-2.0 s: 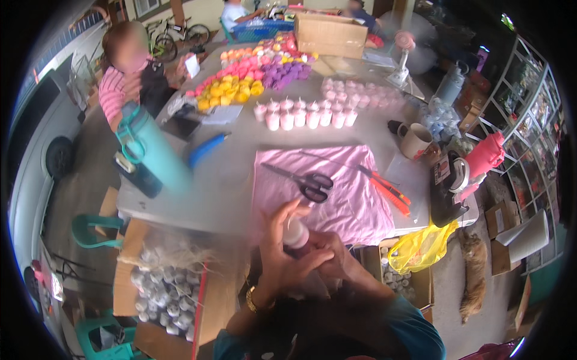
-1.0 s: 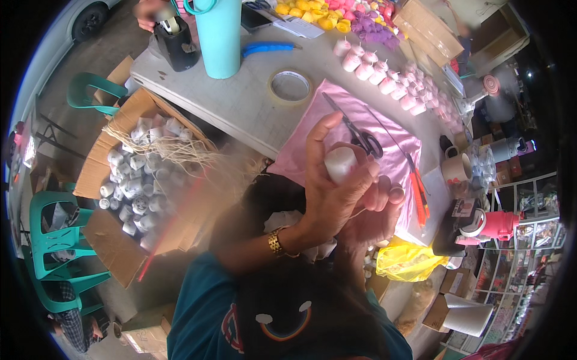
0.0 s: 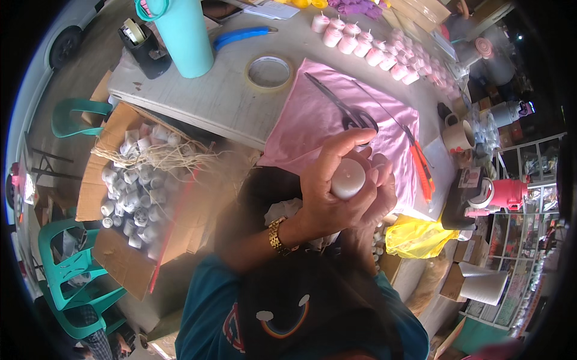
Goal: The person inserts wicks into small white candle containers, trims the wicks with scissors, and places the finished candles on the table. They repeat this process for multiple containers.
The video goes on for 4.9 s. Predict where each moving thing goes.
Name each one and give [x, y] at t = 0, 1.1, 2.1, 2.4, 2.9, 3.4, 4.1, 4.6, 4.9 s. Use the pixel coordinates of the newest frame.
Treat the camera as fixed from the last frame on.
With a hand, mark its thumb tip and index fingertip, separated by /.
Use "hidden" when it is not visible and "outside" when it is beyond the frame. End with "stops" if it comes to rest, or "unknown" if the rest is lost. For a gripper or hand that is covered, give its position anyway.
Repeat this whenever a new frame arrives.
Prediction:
small white candle with pink print: [347, 179] [336, 178] [316, 182] [262, 153] [323, 161] [348, 174] [350, 167] [360, 183] [359, 202]
black-handled scissors: [345, 108] [345, 108] [345, 108] [347, 112] [397, 123] [423, 146] [469, 168] [388, 201] [353, 182]
white wick string: hidden [368, 166] [368, 166] [324, 169] [255, 174] [266, 179] [269, 169] [275, 176] [281, 182]
left hand: [375, 172]/[364, 129] [371, 187]/[364, 177] [347, 174]/[339, 171] [283, 159]/[273, 139] [341, 172]/[331, 155] [362, 173]/[353, 164] [367, 172]/[359, 160] [373, 215]/[394, 146] [371, 230]/[386, 173]
right hand: [382, 166]/[370, 180] [375, 166]/[371, 158] [365, 179]/[354, 176] [351, 127]/[356, 111] [386, 122]/[381, 128] [412, 145]/[410, 145] [454, 166]/[446, 157] [399, 183]/[378, 186] [355, 189]/[334, 165]

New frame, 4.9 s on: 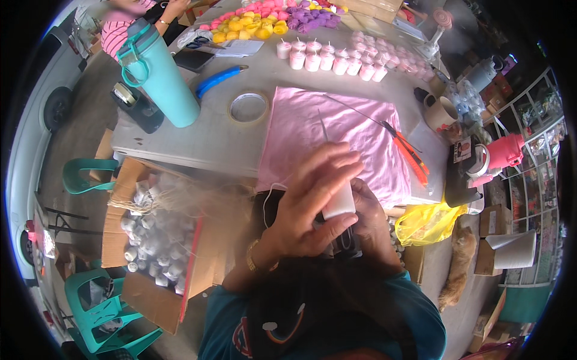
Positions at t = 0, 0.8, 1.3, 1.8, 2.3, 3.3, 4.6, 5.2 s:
small white candle with pink print: [338, 200] [298, 214] [293, 204] [289, 195] [285, 187] [293, 190] [282, 56] [282, 57]
black-handled scissors: [335, 184] [384, 123] [310, 180] [317, 202] [335, 209] [330, 205] [357, 161] [349, 152]
white wick string: [268, 198] [339, 160] [326, 120] [344, 121] [320, 123] [325, 126] [229, 83] [232, 101]
left hand: [356, 222]/[356, 169] [306, 185]/[321, 176] [314, 162]/[321, 170] [316, 167]/[330, 179] [279, 144]/[319, 152] [292, 150]/[328, 161] [289, 55]/[263, 38] [277, 131]/[287, 118]
right hand: [341, 191]/[318, 175] [387, 114]/[375, 127] [317, 199]/[315, 190] [346, 215]/[301, 220] [344, 245]/[333, 216] [334, 237]/[329, 206] [370, 182]/[370, 158] [358, 156]/[352, 132]

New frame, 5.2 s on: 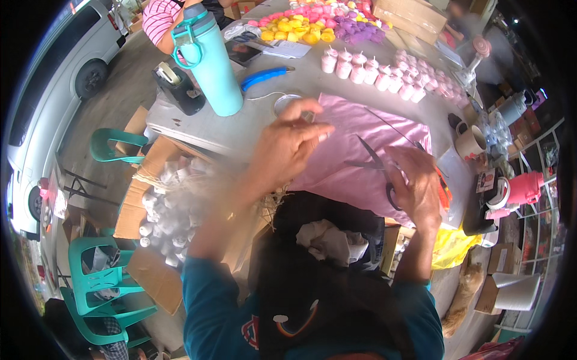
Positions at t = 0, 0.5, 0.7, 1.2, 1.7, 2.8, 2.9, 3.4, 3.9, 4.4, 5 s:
white wick string: [281, 99] [297, 138] [297, 140] [314, 155] [319, 163] [309, 155] [309, 154] [313, 157] [371, 186] [361, 180] [364, 180]
left hand: [319, 135]/[331, 124] [366, 178]/[385, 146] [372, 182]/[387, 150] [364, 180]/[371, 175] [363, 184]/[367, 178] [357, 170]/[356, 164] [358, 169]/[356, 164] [358, 181]/[361, 174] [355, 187]/[364, 181] [355, 180]/[354, 173] [359, 179]/[357, 173]
right hand: [390, 171]/[388, 147] [369, 177]/[373, 163] [373, 179]/[375, 175] [368, 182]/[374, 181] [368, 183]/[375, 174] [368, 172]/[373, 166] [368, 170]/[372, 164] [371, 172]/[376, 168] [383, 188]/[389, 168] [366, 189]/[372, 175] [372, 182]/[374, 174]

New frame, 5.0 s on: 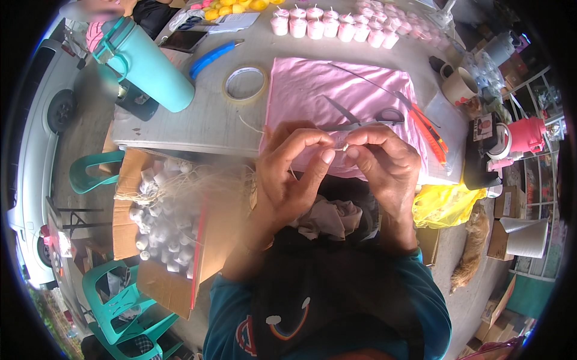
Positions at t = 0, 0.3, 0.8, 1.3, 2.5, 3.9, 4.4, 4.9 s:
white wick string: [335, 149] [301, 173] [321, 186] [318, 188] [337, 151] [320, 192] [321, 185] [283, 145]
left hand: [329, 150]/[326, 143] [337, 153]/[332, 142] [333, 150]/[331, 145] [334, 155]/[339, 149] [331, 157]/[327, 160] [334, 161]/[334, 152] [332, 152]/[334, 148] [330, 151]/[337, 137]
right hand: [347, 150]/[347, 140] [347, 148]/[350, 139] [348, 154]/[350, 144] [342, 154]/[339, 137] [367, 145]/[363, 131] [342, 155]/[350, 147] [341, 151]/[345, 143] [343, 150]/[347, 144]

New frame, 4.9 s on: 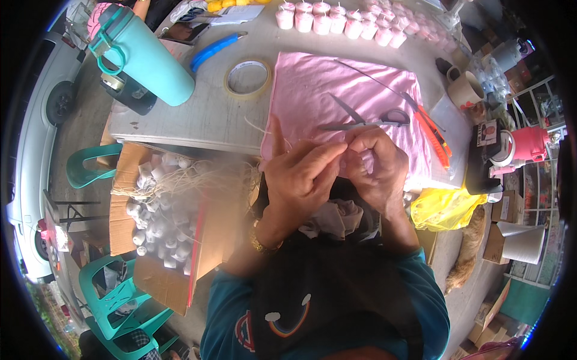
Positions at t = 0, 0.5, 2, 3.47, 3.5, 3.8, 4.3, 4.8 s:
white wick string: [287, 144] [320, 188] [330, 187] [403, 141] [406, 141] [329, 181] hidden hidden
left hand: [334, 152]/[343, 139] [332, 150]/[337, 149] [338, 159]/[337, 149] [258, 173]/[257, 170] [257, 173]/[256, 170] [211, 180]/[212, 173] [115, 156]/[113, 158] [163, 150]/[160, 150]
right hand: [348, 151]/[353, 145] [345, 152]/[352, 146] [350, 155]/[356, 151] [469, 148]/[468, 147] [469, 144]/[466, 143] [396, 118]/[394, 111] [289, 169]/[280, 158] [298, 163]/[292, 157]

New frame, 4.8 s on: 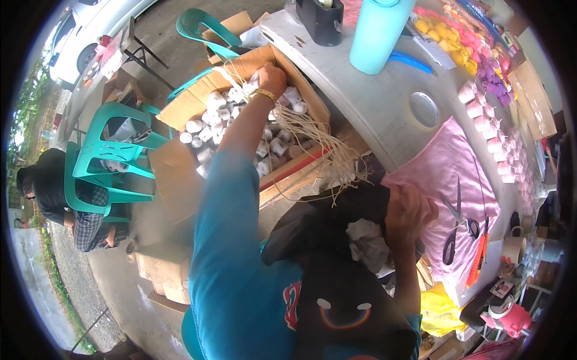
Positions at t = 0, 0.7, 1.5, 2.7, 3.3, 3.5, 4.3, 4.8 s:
small white candle with pink print: hidden hidden [300, 113] [404, 220] hidden hidden hidden [461, 199]
white wick string: hidden hidden [406, 263] hidden hidden hidden hidden [463, 256]
left hand: [280, 80]/[276, 77] [273, 79]/[270, 75] [286, 83]/[308, 98] [421, 195]/[413, 213] [411, 243]/[418, 241] [403, 244]/[416, 238] [402, 238]/[400, 238] [452, 182]/[469, 195]
right hand: [396, 198]/[396, 190] [397, 205]/[399, 202] [356, 243]/[366, 227] [402, 255]/[413, 234] [437, 252]/[462, 221] [430, 249]/[439, 234] [419, 248]/[428, 246] [459, 243]/[466, 241]

